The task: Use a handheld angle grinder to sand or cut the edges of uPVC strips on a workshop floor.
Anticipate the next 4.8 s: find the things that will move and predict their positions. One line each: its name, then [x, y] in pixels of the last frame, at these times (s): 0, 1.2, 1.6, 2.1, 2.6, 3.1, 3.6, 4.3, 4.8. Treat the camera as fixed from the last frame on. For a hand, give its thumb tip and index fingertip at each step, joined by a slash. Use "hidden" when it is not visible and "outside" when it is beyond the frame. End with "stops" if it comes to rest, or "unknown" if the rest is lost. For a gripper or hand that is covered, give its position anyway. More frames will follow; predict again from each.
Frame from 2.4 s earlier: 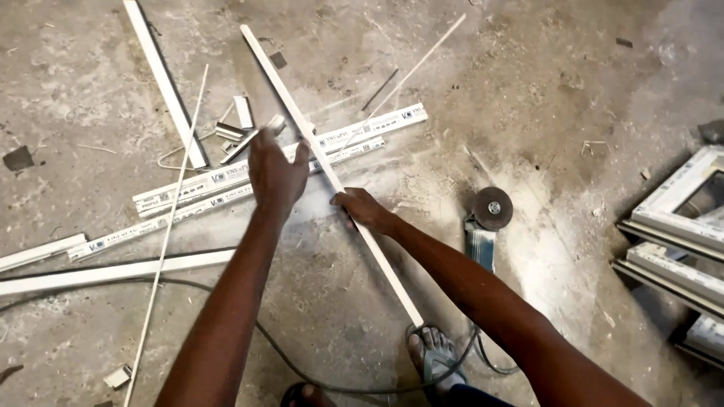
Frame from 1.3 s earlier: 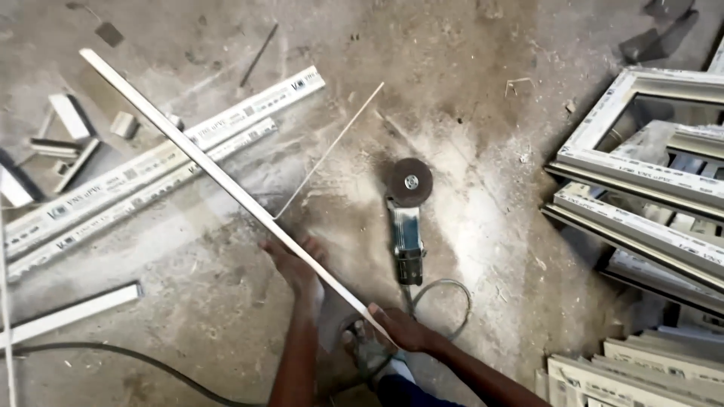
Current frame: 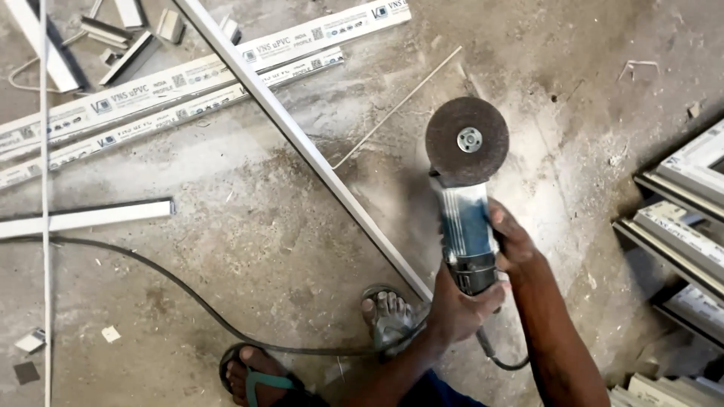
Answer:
long white uPVC strip: [296, 136] [296, 136] [296, 136] [321, 149] [318, 156] [349, 177] [361, 176] [365, 184] [363, 182]
blue angle grinder: [467, 209] [455, 208] [473, 218] [511, 248] [497, 265] [460, 263] [472, 275] [464, 280] [463, 280]
right hand: [484, 214]/[453, 200] [443, 223]/[430, 199] [462, 235]/[453, 199] [496, 262]/[503, 242] [479, 279]/[492, 256] [452, 287]/[453, 256] [459, 301]/[465, 274] [455, 303]/[457, 274] [453, 305]/[457, 273]

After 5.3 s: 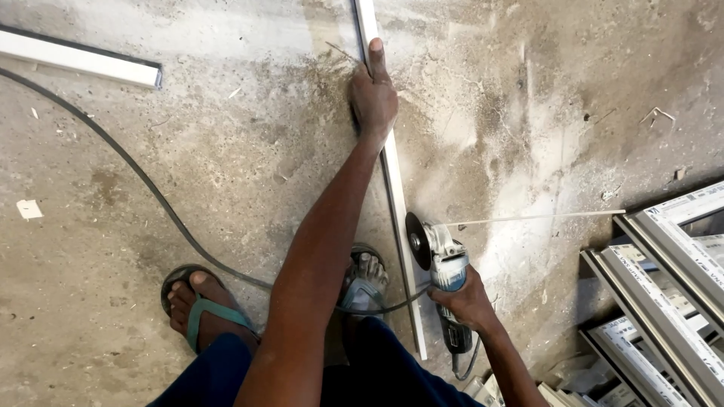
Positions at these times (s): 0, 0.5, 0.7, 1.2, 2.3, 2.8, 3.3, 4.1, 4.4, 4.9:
blue angle grinder: [449, 272] [447, 268] [446, 265] [444, 262] [441, 259] [440, 258] [441, 248] [439, 244] [438, 239] [439, 234]
left hand: [377, 50]/[385, 87] [376, 50]/[384, 86] [376, 51]/[383, 85] [375, 50]/[383, 85] [377, 47]/[386, 82] [374, 49]/[384, 83] [378, 47]/[387, 78] [377, 48]/[385, 78] [375, 48]/[382, 72] [379, 48]/[387, 77]
right hand: [429, 293]/[440, 271] [428, 288]/[439, 267] [426, 285]/[438, 267] [425, 280]/[439, 261] [422, 278]/[434, 257] [423, 275]/[435, 254] [422, 271]/[432, 251] [419, 264]/[430, 244] [420, 261]/[432, 244] [419, 254]/[432, 237]

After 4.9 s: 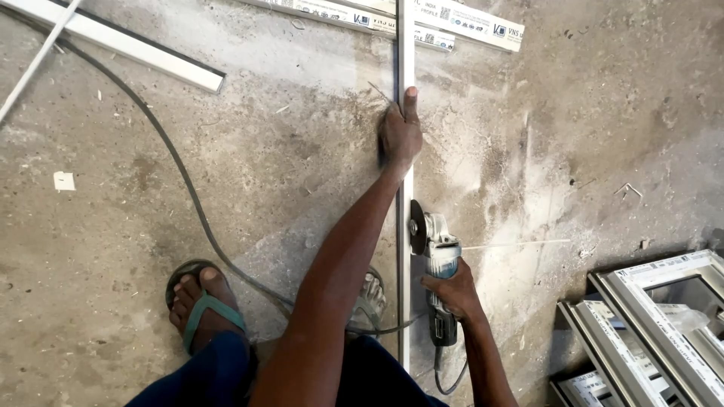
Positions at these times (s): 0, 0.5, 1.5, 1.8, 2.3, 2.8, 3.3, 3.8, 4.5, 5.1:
long white uPVC strip: [406, 187] [406, 187] [406, 187] [406, 188] [405, 188] [405, 189] [411, 193] [420, 206] [418, 248] [415, 250]
blue angle grinder: [442, 262] [445, 255] [446, 246] [444, 244] [443, 244] [448, 241] [479, 289] [489, 288] [462, 304] [458, 309]
left hand: [412, 93]/[411, 118] [411, 92]/[409, 114] [411, 92]/[411, 116] [408, 93]/[413, 120] [409, 96]/[414, 121] [406, 96]/[414, 120] [424, 51]/[413, 60] [460, 5]/outside [420, 84]/[424, 104] [416, 89]/[420, 106]
right hand: [423, 279]/[435, 265] [424, 273]/[435, 257] [426, 264]/[439, 250] [424, 264]/[437, 246] [423, 263]/[435, 243] [427, 262]/[439, 243] [454, 303]/[464, 284] [464, 305]/[477, 287] [443, 322]/[453, 300] [439, 327]/[450, 304]

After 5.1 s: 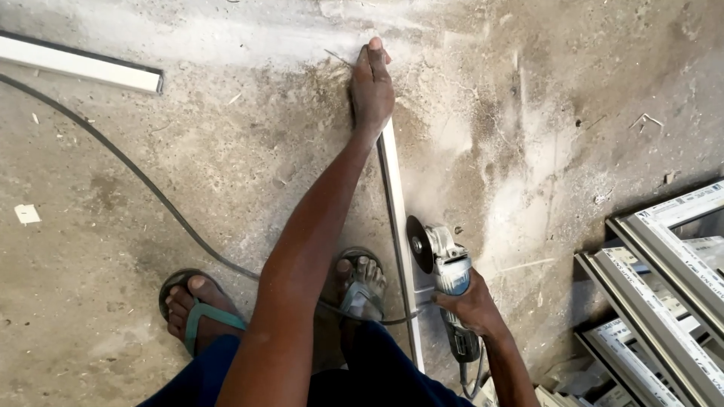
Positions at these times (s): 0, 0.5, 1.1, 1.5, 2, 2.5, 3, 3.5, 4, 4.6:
blue angle grinder: [452, 278] [450, 279] [446, 275] [445, 275] [442, 271] [439, 270] [440, 267] [440, 262] [439, 258] [441, 253]
right hand: [433, 298]/[444, 274] [430, 299]/[441, 276] [428, 296]/[440, 274] [425, 294]/[437, 273] [423, 292]/[434, 271] [421, 290]/[433, 268] [420, 287]/[432, 265] [421, 283]/[433, 262] [422, 277]/[433, 257] [422, 271]/[432, 253]

